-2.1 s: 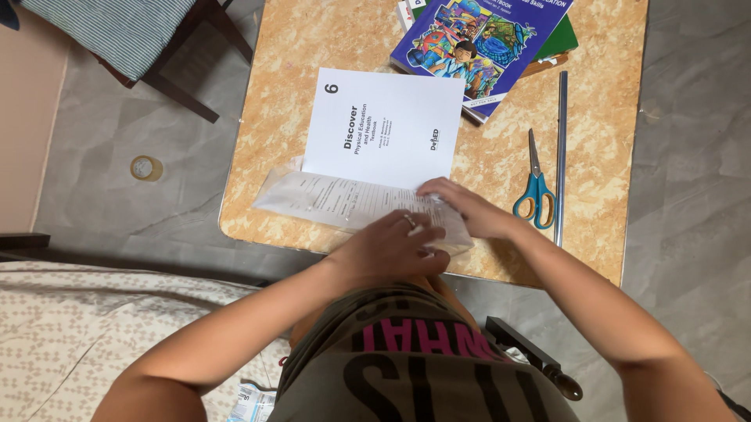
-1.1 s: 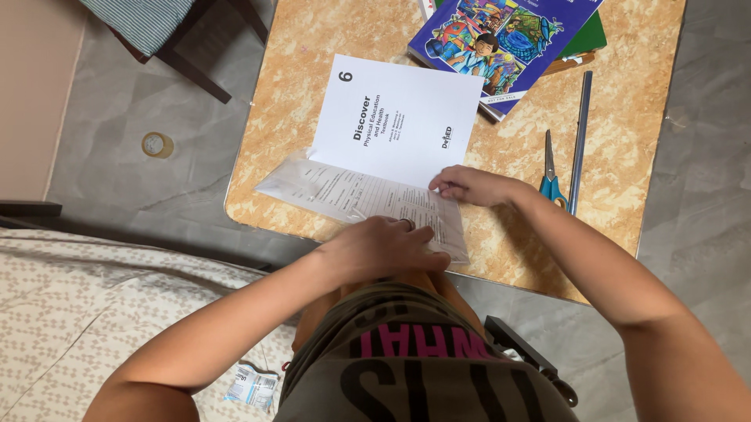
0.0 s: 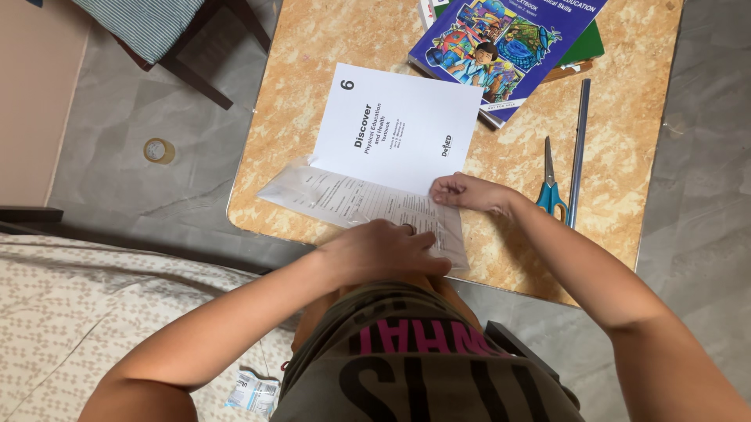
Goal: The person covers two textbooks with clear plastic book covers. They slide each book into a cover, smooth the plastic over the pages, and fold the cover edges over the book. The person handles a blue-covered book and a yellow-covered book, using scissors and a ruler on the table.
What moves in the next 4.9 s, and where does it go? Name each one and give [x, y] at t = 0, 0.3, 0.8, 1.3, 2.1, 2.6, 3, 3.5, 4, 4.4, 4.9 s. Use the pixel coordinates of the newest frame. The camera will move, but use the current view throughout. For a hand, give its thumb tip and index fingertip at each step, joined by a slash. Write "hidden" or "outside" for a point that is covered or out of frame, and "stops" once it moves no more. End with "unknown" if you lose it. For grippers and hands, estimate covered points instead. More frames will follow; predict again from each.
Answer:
yellow textbook in clear plastic cover: [384, 157] [384, 157] [386, 156] [388, 154] [388, 160] [393, 155] [391, 160] [392, 162] [397, 171] [409, 170] [411, 171]
left hand: [424, 282]/[440, 268] [421, 284]/[437, 273] [420, 275]/[438, 267] [421, 279]/[436, 270] [425, 265]/[446, 263] [429, 262]/[453, 250] [429, 266]/[456, 258] [425, 258]/[459, 252] [439, 201]/[446, 187] [430, 177]/[455, 168] [442, 173]/[487, 106]
right hand: [433, 202]/[434, 205] [435, 191]/[437, 196] [446, 213]/[427, 186] [441, 230]/[439, 228] [451, 211]/[455, 212] [454, 234]/[446, 229] [450, 225]/[452, 224] [487, 203]/[486, 203] [515, 193]/[495, 173] [494, 182]/[496, 171] [471, 190]/[492, 176]

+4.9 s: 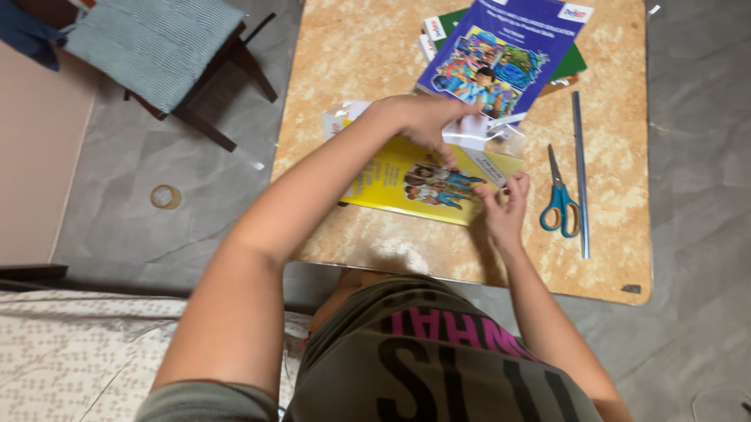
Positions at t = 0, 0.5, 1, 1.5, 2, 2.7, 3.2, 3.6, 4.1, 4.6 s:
yellow textbook in clear plastic cover: [420, 173] [425, 153] [427, 155] [426, 153] [424, 152] [423, 148] [424, 153] [425, 156] [422, 159] [421, 165]
left hand: [451, 168]/[484, 107] [348, 171]/[345, 158] [353, 172]/[351, 158] [350, 171]/[352, 161] [349, 169]/[352, 158] [350, 166]/[352, 157] [356, 162]/[358, 151] [356, 150]/[352, 130] [362, 128]/[366, 126] [356, 116]/[365, 124]
right hand: [475, 187]/[492, 173] [486, 167]/[494, 153] [485, 171]/[500, 149] [483, 190]/[481, 174] [481, 187]/[476, 174] [481, 180]/[478, 173] [481, 180]/[479, 172] [486, 172]/[483, 167] [497, 158]/[494, 151] [507, 144]/[501, 140]

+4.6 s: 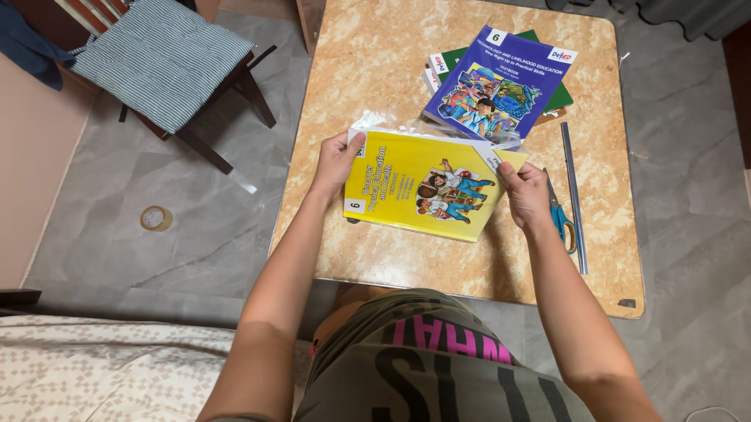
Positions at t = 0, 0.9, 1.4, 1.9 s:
left hand: [365, 135]/[372, 143] [359, 129]/[370, 132] [415, 185]/[416, 153] [394, 168]/[378, 139]
right hand: [504, 164]/[498, 161] [526, 160]/[522, 161] [485, 136]/[497, 126] [457, 168]/[480, 139]

